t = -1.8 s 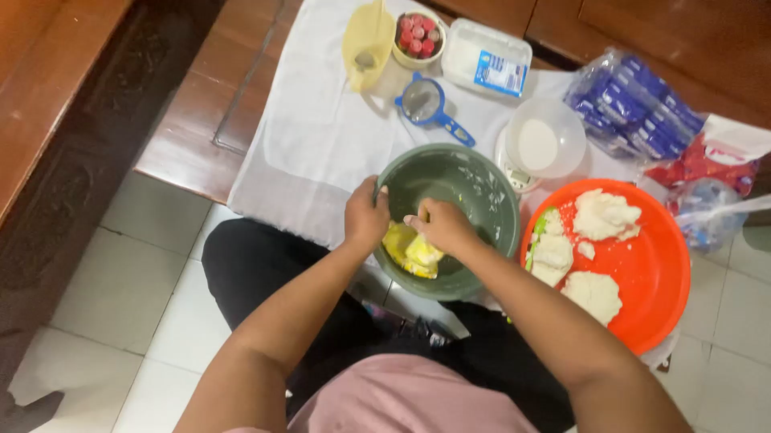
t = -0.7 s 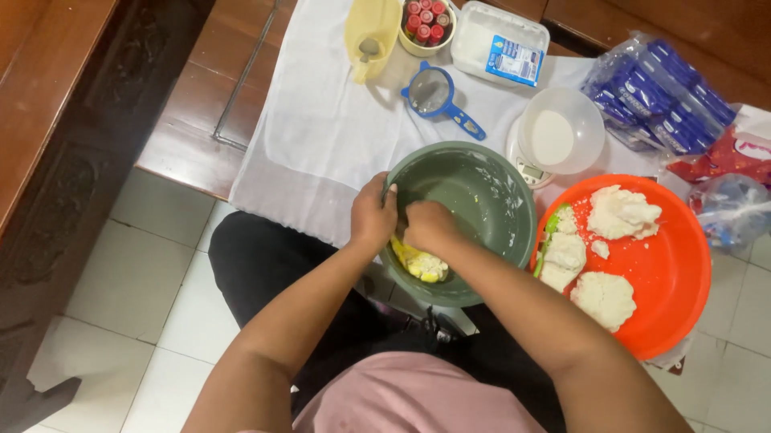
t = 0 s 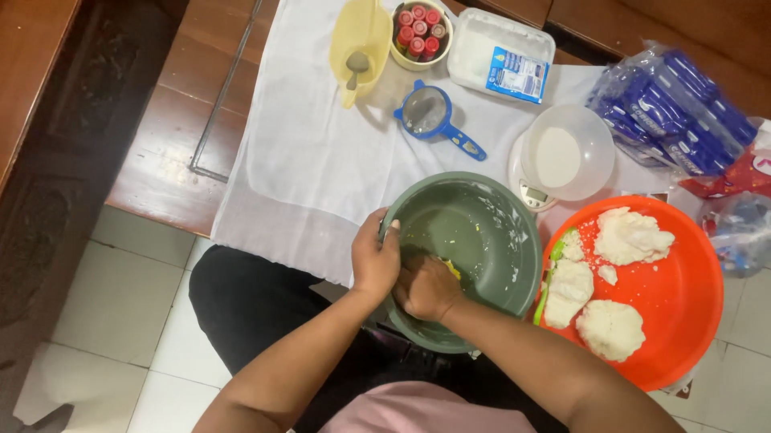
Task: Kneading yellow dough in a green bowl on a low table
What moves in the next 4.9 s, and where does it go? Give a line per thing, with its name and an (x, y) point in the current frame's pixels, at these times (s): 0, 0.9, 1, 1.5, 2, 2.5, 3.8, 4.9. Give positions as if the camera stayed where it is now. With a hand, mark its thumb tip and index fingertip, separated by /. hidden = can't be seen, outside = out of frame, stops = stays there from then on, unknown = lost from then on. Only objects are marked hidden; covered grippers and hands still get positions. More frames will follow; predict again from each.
yellow dough: (434, 278) (415, 297) (415, 302) (415, 286) (429, 279) (420, 283) (421, 287) (418, 306)
left hand: (397, 226)/(391, 209) (389, 233)/(387, 221) (393, 231)/(392, 220) (386, 237)/(384, 223) (391, 236)/(386, 221) (379, 251)/(375, 234) (379, 240)/(376, 229) (382, 243)/(381, 230)
right hand: (391, 284)/(399, 278) (411, 271)/(404, 250) (391, 269)/(395, 254) (405, 224)/(406, 253) (407, 290)/(417, 285) (389, 270)/(402, 261) (403, 254)/(408, 229) (410, 290)/(414, 287)

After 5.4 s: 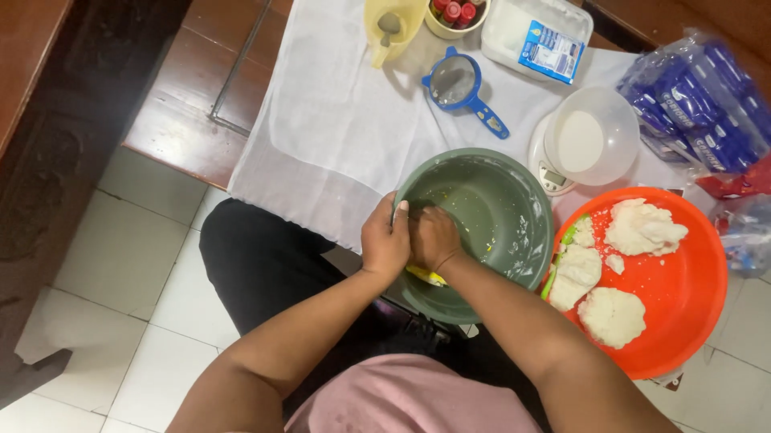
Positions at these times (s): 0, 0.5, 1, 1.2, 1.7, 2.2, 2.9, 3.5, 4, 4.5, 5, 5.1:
yellow dough: (424, 268) (447, 272) (447, 250) (444, 252) (423, 246) (416, 259) (417, 262) (419, 257) (459, 252) (445, 239) (423, 246) (423, 268)
green plastic bowl: (472, 236) (477, 245) (477, 241) (472, 241) (460, 222) (461, 216) (463, 222) (463, 229) (463, 226) (461, 225) (458, 219) (460, 218)
left hand: (403, 204)/(404, 191) (408, 207)/(406, 194) (410, 203)/(408, 190) (402, 220)/(393, 206) (388, 197)/(386, 184) (389, 196)/(389, 185) (393, 198)/(391, 186) (389, 202)/(387, 188) (393, 200)/(391, 187) (388, 213)/(383, 204) (385, 198)/(382, 189) (390, 195)/(390, 187)
right hand: (403, 228)/(411, 226) (431, 237)/(440, 239) (396, 250)/(414, 247) (400, 250)/(420, 250) (421, 229)/(425, 204) (389, 205)/(396, 207) (411, 261)/(414, 240) (394, 217)/(411, 230) (413, 272)/(427, 263) (390, 235)/(409, 236) (419, 213)/(416, 187) (395, 213)/(396, 210)

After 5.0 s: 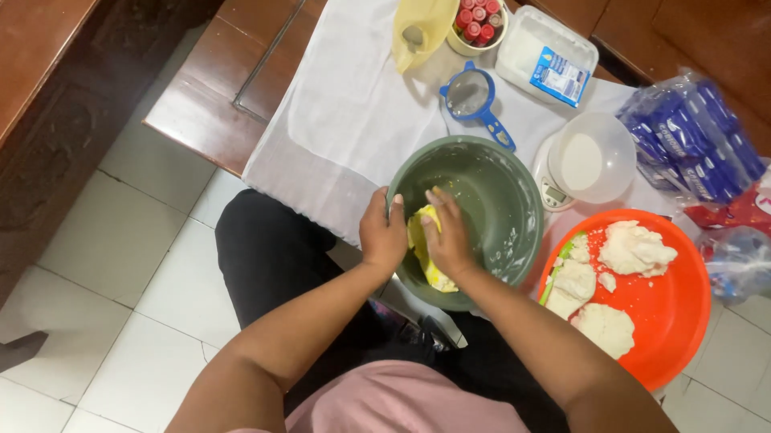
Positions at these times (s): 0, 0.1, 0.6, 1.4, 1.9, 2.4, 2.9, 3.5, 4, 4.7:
yellow dough: (429, 249) (426, 270) (427, 261) (424, 273) (442, 271) (463, 257) (430, 253) (407, 263) (432, 258) (424, 275)
green plastic bowl: (465, 224) (468, 223) (466, 226) (476, 229) (474, 242) (474, 235) (465, 240) (459, 226) (461, 245) (466, 239)
left hand: (398, 198)/(395, 190) (404, 196)/(403, 188) (396, 201)/(395, 193) (413, 194)/(414, 188) (410, 202)/(408, 194) (409, 197)/(412, 190) (397, 223)/(387, 211) (391, 207)/(388, 199) (394, 211)/(392, 202) (400, 208)/(396, 200)
right hand: (427, 217)/(427, 192) (405, 215)/(405, 213) (402, 200)/(398, 208) (401, 244)/(408, 241) (426, 232)/(439, 232) (409, 274)/(419, 263) (418, 216)/(429, 227) (392, 224)/(396, 220) (431, 187)/(430, 213) (395, 244)/(414, 241)

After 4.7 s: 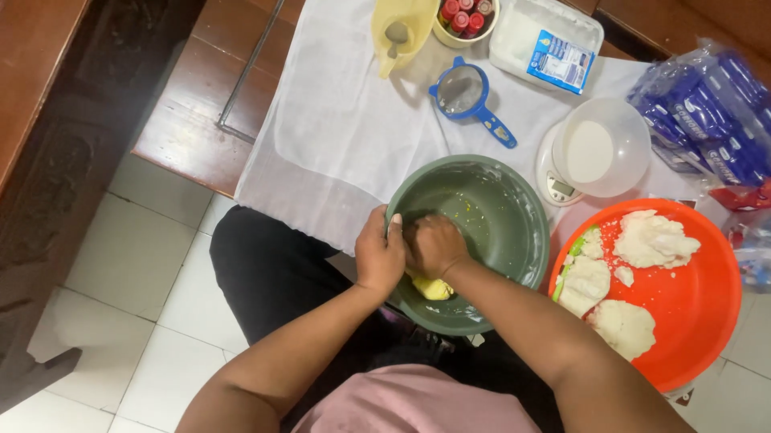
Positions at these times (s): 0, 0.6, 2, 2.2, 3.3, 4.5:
yellow dough: (430, 279) (447, 284) (417, 279) (414, 271) (426, 272) (431, 262)
green plastic bowl: (467, 245) (466, 249) (457, 233) (453, 236) (458, 234) (459, 243)
left hand: (397, 219)/(393, 208) (395, 220)/(392, 209) (385, 211)/(383, 204) (380, 210)/(380, 206) (385, 211)/(383, 205) (387, 228)/(379, 221)
right hand: (398, 250)/(418, 244) (434, 262)/(432, 257) (393, 220)/(397, 215) (385, 225)/(393, 217) (383, 242)/(404, 237) (398, 225)/(417, 230)

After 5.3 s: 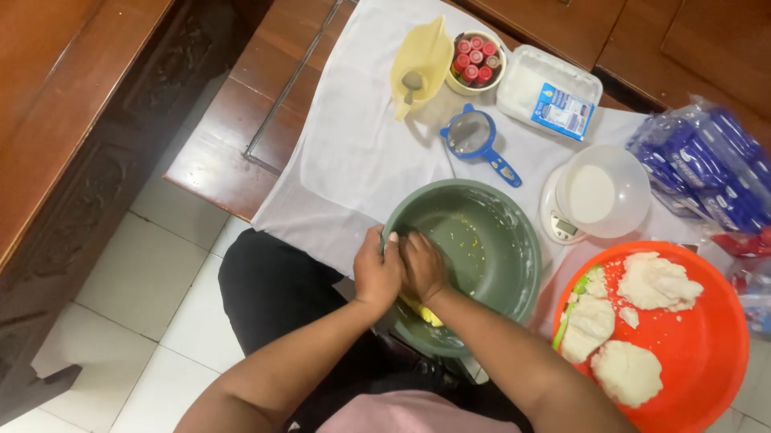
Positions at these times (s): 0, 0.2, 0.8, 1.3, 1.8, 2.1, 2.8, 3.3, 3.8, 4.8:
yellow dough: (423, 306) (426, 285) (429, 286) (427, 301) (457, 290) (445, 281) (426, 308) (420, 296) (429, 302) (451, 309)
right hand: (395, 256)/(401, 247) (415, 241)/(405, 243) (395, 289)/(401, 283) (413, 261)/(420, 270) (417, 308)/(429, 301) (394, 286)/(411, 284) (411, 265)/(409, 244) (399, 243)/(407, 245) (427, 292)/(425, 272) (435, 284)/(429, 273)

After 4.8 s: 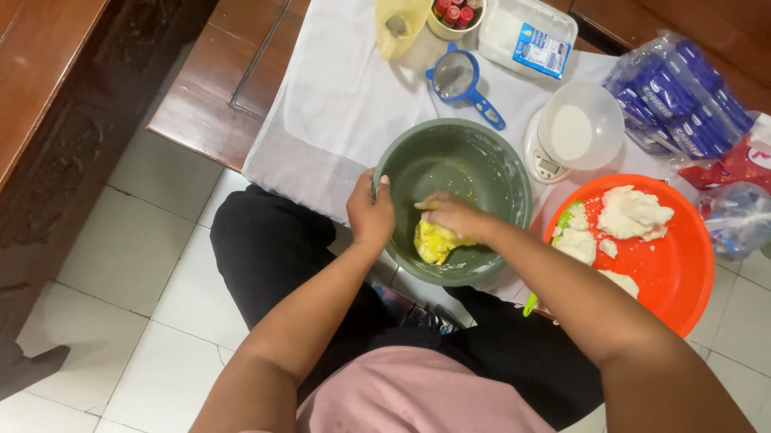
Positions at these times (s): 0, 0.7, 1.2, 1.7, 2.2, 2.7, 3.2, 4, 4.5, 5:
yellow dough: (440, 238) (436, 223) (421, 229) (406, 235) (419, 234) (417, 240) (436, 239) (440, 184) (432, 169) (447, 200)
green plastic bowl: (452, 202) (452, 201) (446, 194) (446, 194) (450, 195) (450, 198) (450, 197) (446, 188) (442, 195) (444, 201)
left hand: (384, 180)/(382, 170) (383, 194)/(375, 185) (380, 175)/(373, 167) (377, 178)/(370, 168) (382, 172)/(379, 164) (382, 174)/(376, 166) (382, 175)/(376, 167) (383, 156)/(378, 131) (377, 161)/(381, 125) (380, 163)/(371, 130)
right hand: (424, 214)/(418, 208) (390, 209)/(405, 212) (385, 202)/(382, 188) (382, 185)/(388, 190) (420, 225)/(417, 212) (387, 207)/(404, 202) (421, 219)/(417, 213) (391, 229)/(409, 223) (389, 170)/(403, 173) (447, 161)/(450, 180)

